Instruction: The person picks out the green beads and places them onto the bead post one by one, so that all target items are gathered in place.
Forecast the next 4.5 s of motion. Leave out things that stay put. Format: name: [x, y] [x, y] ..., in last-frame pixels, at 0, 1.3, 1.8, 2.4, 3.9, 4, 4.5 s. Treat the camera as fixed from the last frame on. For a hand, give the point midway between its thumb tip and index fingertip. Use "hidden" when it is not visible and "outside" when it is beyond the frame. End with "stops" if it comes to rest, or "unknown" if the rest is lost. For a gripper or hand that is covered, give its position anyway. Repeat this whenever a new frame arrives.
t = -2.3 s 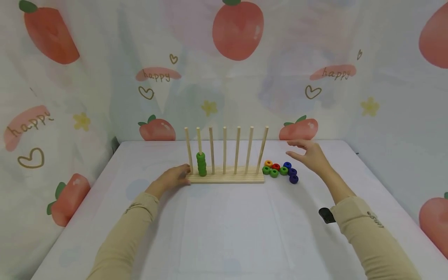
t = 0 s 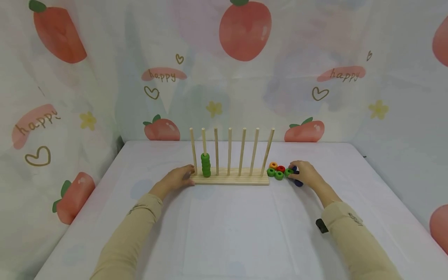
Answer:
green wooden bead: [288, 172] [285, 168] [281, 169] [271, 167] [235, 153] [232, 151] [216, 138]
right hand: [296, 173] [293, 170] [289, 170] [280, 168] [244, 153] [240, 152] [224, 140]

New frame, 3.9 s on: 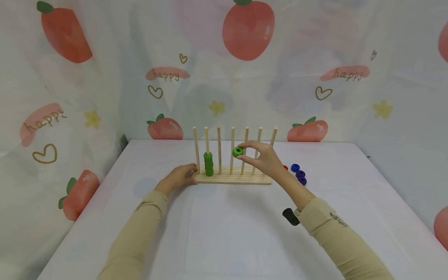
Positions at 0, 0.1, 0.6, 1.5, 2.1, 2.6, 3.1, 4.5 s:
green wooden bead: [238, 152] [234, 150] [219, 137] [207, 124] [208, 150] stops
right hand: [247, 152] [243, 151] [227, 139] [216, 125] [215, 125] [221, 124] [237, 128] [277, 150]

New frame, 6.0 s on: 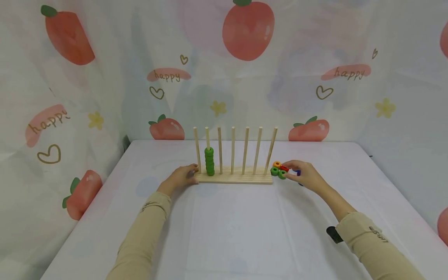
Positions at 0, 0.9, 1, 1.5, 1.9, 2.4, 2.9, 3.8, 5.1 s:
green wooden bead: [282, 175] [281, 174] [281, 174] [282, 175] [282, 175] [281, 176] [283, 173] [283, 171] [256, 167]
right hand: [291, 170] [290, 173] [289, 173] [289, 174] [288, 176] [288, 176] [289, 174] [290, 171] [263, 167]

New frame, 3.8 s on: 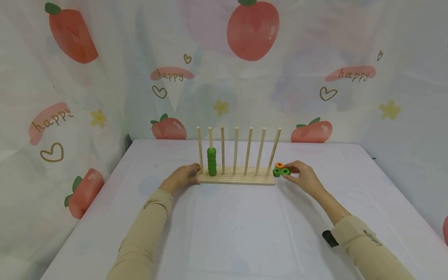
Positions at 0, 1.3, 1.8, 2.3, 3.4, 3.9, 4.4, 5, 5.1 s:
green wooden bead: [286, 172] [259, 168] [246, 165] [233, 160] [216, 139] [212, 127] [211, 123] [212, 146] [212, 146]
right hand: [292, 172] [266, 168] [253, 165] [241, 160] [222, 139] [220, 128] stops

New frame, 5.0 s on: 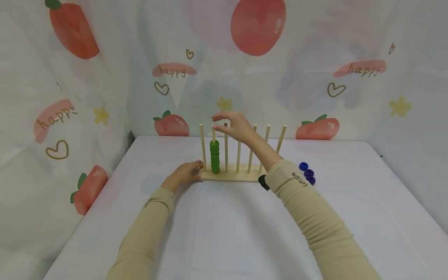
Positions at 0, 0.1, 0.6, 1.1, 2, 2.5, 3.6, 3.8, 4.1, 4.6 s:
right hand: [221, 123] [221, 123] [220, 124] [220, 125] [228, 125] [236, 131] [281, 141] [284, 142] [290, 147] [297, 156]

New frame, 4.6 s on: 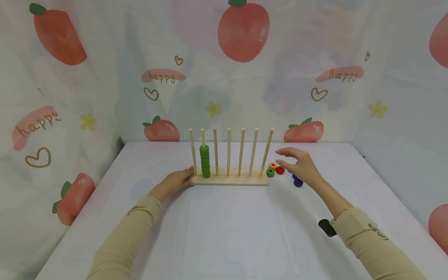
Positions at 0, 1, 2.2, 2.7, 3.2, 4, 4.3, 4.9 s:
right hand: [285, 157] [278, 168] [277, 173] [278, 175] [279, 173] [283, 168] [283, 168] [275, 171]

